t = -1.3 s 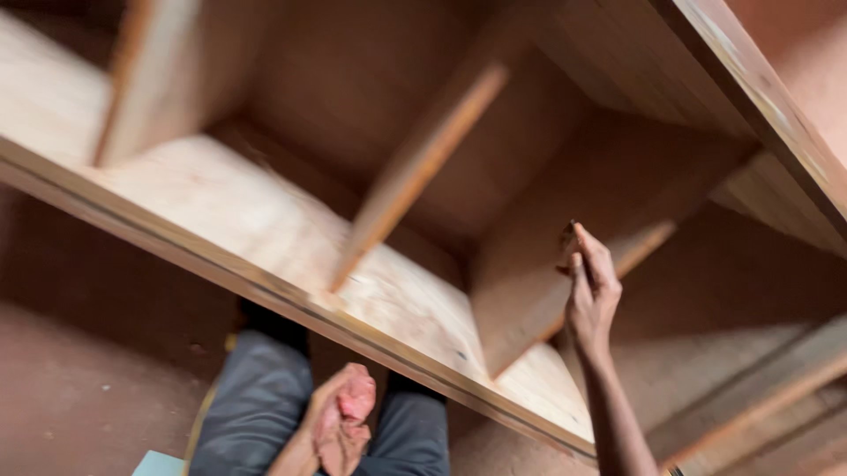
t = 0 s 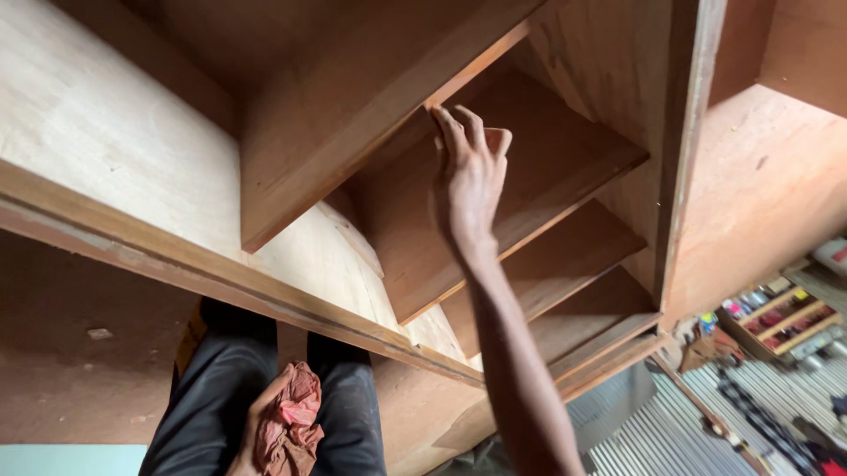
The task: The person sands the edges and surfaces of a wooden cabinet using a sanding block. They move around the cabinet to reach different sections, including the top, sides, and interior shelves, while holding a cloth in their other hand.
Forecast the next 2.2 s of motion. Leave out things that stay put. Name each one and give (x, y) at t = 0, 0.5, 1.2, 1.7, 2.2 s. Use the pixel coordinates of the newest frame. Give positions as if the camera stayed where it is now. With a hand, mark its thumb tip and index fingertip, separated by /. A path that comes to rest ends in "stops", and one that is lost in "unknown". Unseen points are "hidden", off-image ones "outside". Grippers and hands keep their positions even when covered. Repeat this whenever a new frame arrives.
small reddish sanding block: (482, 140) (567, 66) (519, 91) (405, 159) (362, 176)
left hand: (291, 376)/(303, 386) (288, 367)/(299, 379) (290, 363)/(303, 373) (287, 361)/(300, 369) (283, 360)/(299, 374)
right hand: (450, 135)/(444, 99) (528, 60)/(532, 27) (540, 139)/(524, 87) (410, 189)/(386, 148) (356, 210)/(338, 175)

